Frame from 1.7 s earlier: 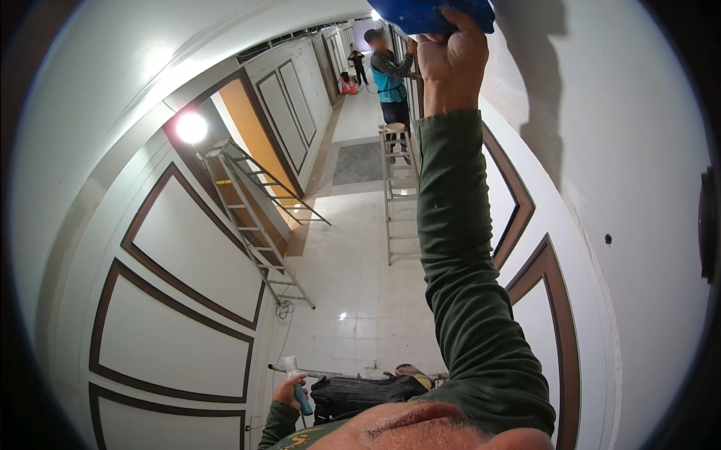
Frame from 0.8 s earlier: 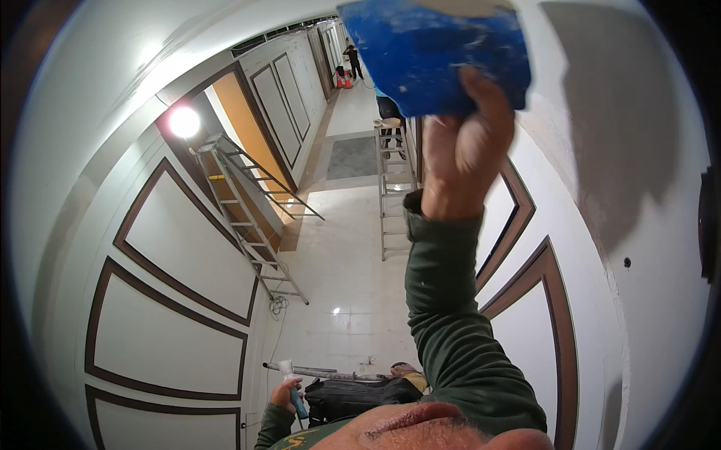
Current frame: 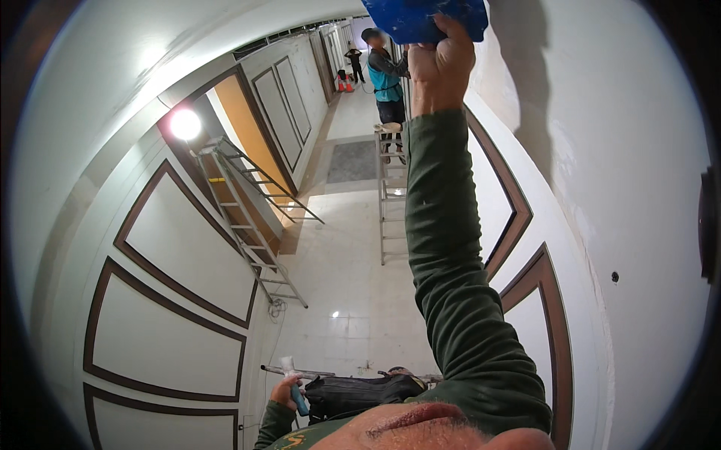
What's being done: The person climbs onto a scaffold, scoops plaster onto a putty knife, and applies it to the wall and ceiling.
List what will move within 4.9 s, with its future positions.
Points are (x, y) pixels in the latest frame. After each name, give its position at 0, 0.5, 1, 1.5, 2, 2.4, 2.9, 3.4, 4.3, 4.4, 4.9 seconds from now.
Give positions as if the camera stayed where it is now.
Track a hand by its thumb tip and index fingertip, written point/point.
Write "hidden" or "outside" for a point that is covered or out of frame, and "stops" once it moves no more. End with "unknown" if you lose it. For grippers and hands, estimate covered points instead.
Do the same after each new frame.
wide blue plastic scraper: (422, 17) (457, 44) (430, 46) (379, 115) (383, 190) (366, 213) (353, 228) (339, 240) (342, 235) (356, 182) (450, 23)
metal putty knife with teal handle: (293, 384) (291, 387) (294, 381) (270, 297) (300, 221) (311, 226) (312, 221) (290, 189) (294, 196) (270, 205) (276, 322)
left hand: (295, 375)/(300, 376) (294, 380)/(299, 380) (296, 374)/(302, 375) (273, 311)/(253, 287) (285, 241)/(291, 215) (292, 245)/(299, 220) (305, 238)/(310, 218) (289, 213)/(285, 189) (284, 211)/(291, 194) (270, 216)/(270, 196) (280, 333)/(277, 329)
right hand: (440, 15)/outside (484, 64)/(515, 27) (407, 54)/(415, 49) (380, 144)/(403, 118) (391, 223)/(412, 182) (381, 240)/(384, 215) (361, 248)/(360, 230) (365, 255)/(360, 232) (376, 245)/(366, 210) (380, 208)/(386, 177) (403, 29)/(459, 29)

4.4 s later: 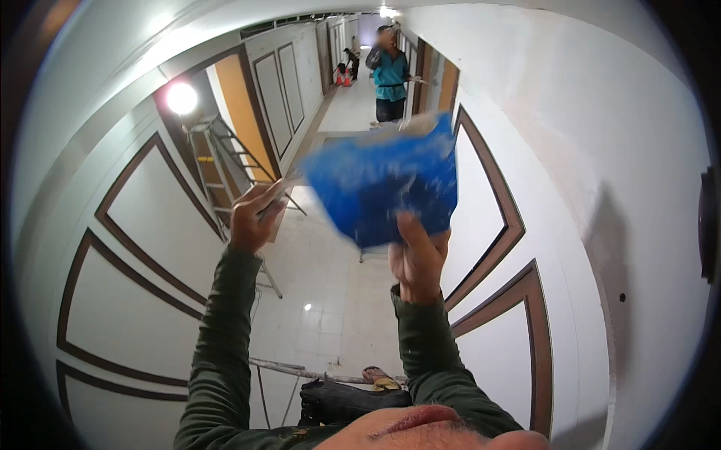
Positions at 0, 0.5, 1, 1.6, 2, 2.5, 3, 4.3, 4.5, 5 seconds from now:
wide blue plastic scraper: (385, 182) (501, 42) (478, 7) outside (436, 23) (453, 15) (479, 16) (457, 43) (460, 25) (488, 23)
metal putty knife with teal handle: (279, 191) (265, 312) (273, 341) (285, 350) (281, 358) (287, 360) (286, 370) (302, 377) (307, 378) (313, 374)
left hand: (278, 203)/(281, 182) (268, 324)/(265, 319) (274, 353)/(270, 348) (288, 361)/(280, 355) (284, 369)/(277, 365) (285, 371)/(283, 365) (283, 381)/(282, 375) (298, 389)/(296, 383) (307, 388)/(303, 383) (313, 386)/(309, 380)
right hand: (409, 212)/(416, 182) (455, 37)/(507, 49) outside/(521, 14) outside/(514, 0) (417, 39)/(471, 26) (468, 23)/(479, 16) (495, 29)/(496, 23) (480, 58)/(490, 41) (480, 36)/(489, 20) (509, 28)/(523, 2)

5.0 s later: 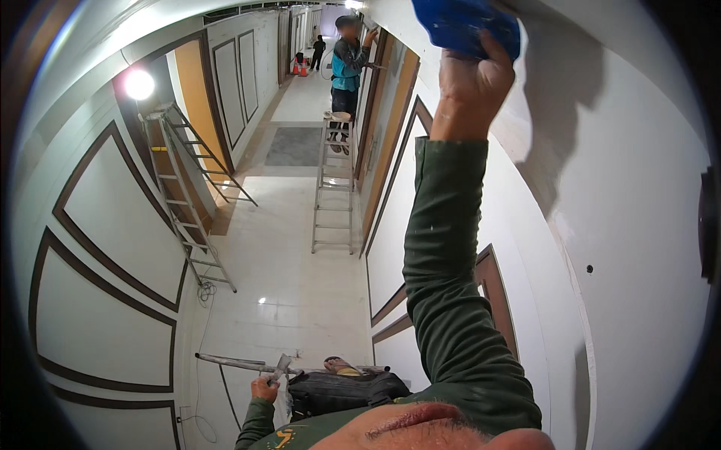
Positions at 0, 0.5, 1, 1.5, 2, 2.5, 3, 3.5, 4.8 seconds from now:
wide blue plastic scraper: (464, 25) (620, 97) (449, 289) (455, 308) (453, 155) (480, 25) (494, 15) outside (447, 27)
metal putty knife with teal handle: (277, 371) (289, 371) (334, 195) (474, 57) (344, 162) (287, 346) (280, 352) (276, 354) (282, 363)
left hand: (279, 384)/(273, 378) (291, 382)/(286, 376) (331, 201)/(329, 177) (480, 67)/(472, 55) (343, 151)/(346, 144) (283, 342)/(283, 337) (276, 347)/(276, 342) stops
right hand: (484, 32)/(502, 9) (640, 177)/(630, 116) (451, 325)/(478, 286) (459, 333)/(466, 316) (446, 200)/(450, 178) (456, 25)/(492, 27) (462, 11)/(496, 19) outside (450, 24)/(462, 17)

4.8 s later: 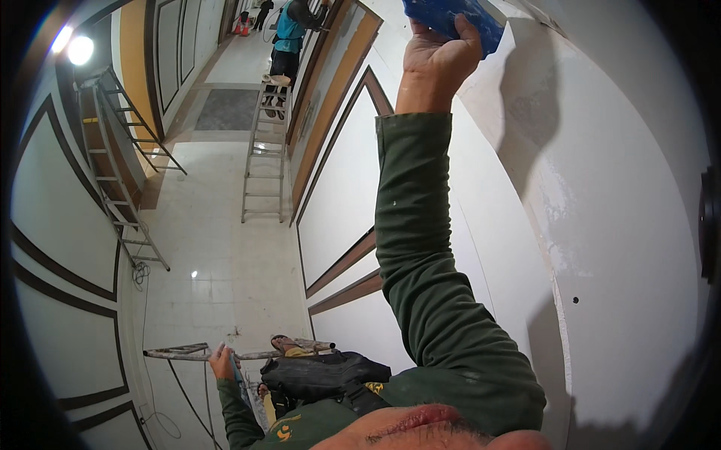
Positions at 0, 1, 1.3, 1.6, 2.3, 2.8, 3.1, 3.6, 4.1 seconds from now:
wide blue plastic scraper: (453, 18) (555, 57) (634, 122) (648, 257) (472, 94) (502, 18) (501, 8) outside (503, 21)
metal putty knife with teal handle: (233, 358) (235, 367) (237, 363) (242, 352) (292, 241) (245, 341) (245, 339) (239, 344) (241, 343)
left hand: (224, 347)/(220, 341) (227, 357)/(223, 351) (234, 356)/(229, 349) (241, 340)/(239, 332) (291, 238)/(293, 223) (243, 332)/(241, 322) (243, 328)/(240, 319) (236, 335)/(232, 326) (237, 335)/(235, 327)
right hand: (461, 17)/(471, 11) (581, 91)/(586, 58) (641, 200)/(648, 154) (622, 319)/(649, 272) (453, 101)/(460, 99) (466, 9)/(511, 24) outside/(513, 11) outside (468, 13)/(520, 32)

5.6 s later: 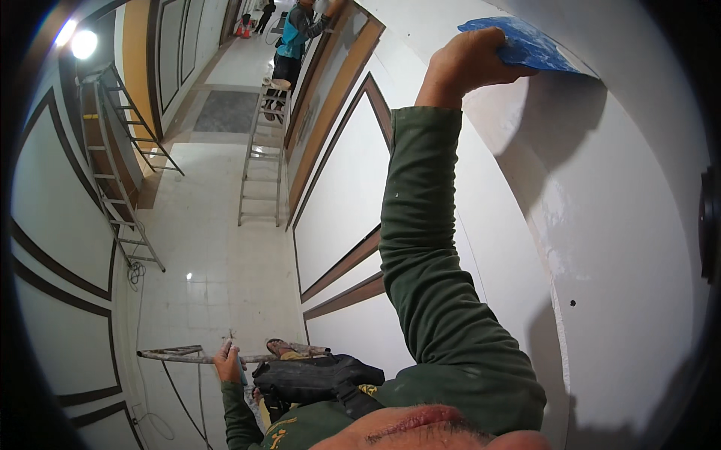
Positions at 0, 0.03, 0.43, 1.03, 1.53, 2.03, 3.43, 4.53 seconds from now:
wide blue plastic scraper: (527, 47) (527, 45) outside (493, 5) (499, 17) hidden (335, 13) (467, 31)
metal putty knife with teal handle: (235, 355) (236, 355) (232, 363) (229, 377) (225, 368) (231, 381) (230, 365) (231, 344)
left hand: (232, 348)/(228, 339) (232, 348)/(228, 339) (229, 358)/(223, 351) (229, 374)/(224, 366) (227, 370)/(222, 364) (238, 385)/(232, 378) (237, 371)/(232, 364) (236, 350)/(232, 343)
right hand: (496, 31)/(547, 58) (496, 31)/(546, 58) outside outside (464, 0)/(499, 19) unknown

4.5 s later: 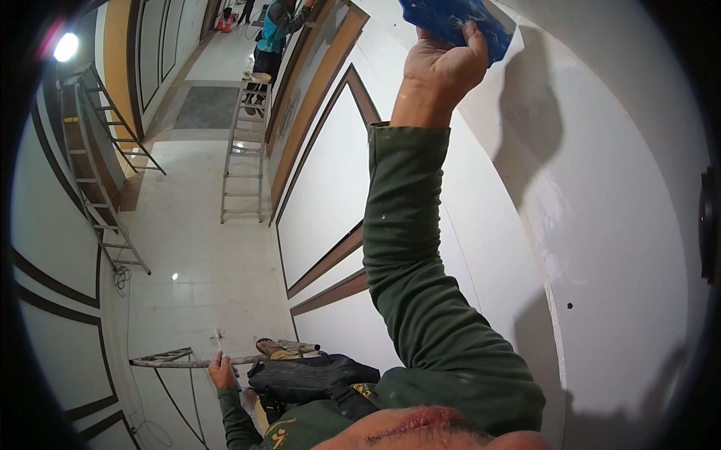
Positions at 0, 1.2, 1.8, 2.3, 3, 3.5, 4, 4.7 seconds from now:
wide blue plastic scraper: (456, 20) (657, 170) (464, 188) (389, 112) (355, 194) (324, 227) (325, 222) (316, 264)
metal putty knife with teal handle: (219, 350) (223, 356) (249, 283) (212, 262) (256, 230) (283, 224) (264, 246) (274, 190)
left hand: (224, 356)/(219, 349) (227, 363)/(225, 355) (248, 273)/(248, 260) (212, 275)/(217, 259) (241, 233)/(249, 224) (273, 220)/(282, 218) (254, 242)/(263, 241) (247, 207)/(277, 189)
right hand: (473, 22)/(480, 12) (648, 239)/(652, 176) (488, 235)/(496, 191) (407, 137)/(416, 118) (379, 217)/(386, 184) (347, 245)/(341, 218) (349, 239)/(343, 214) (365, 258)/(339, 227)

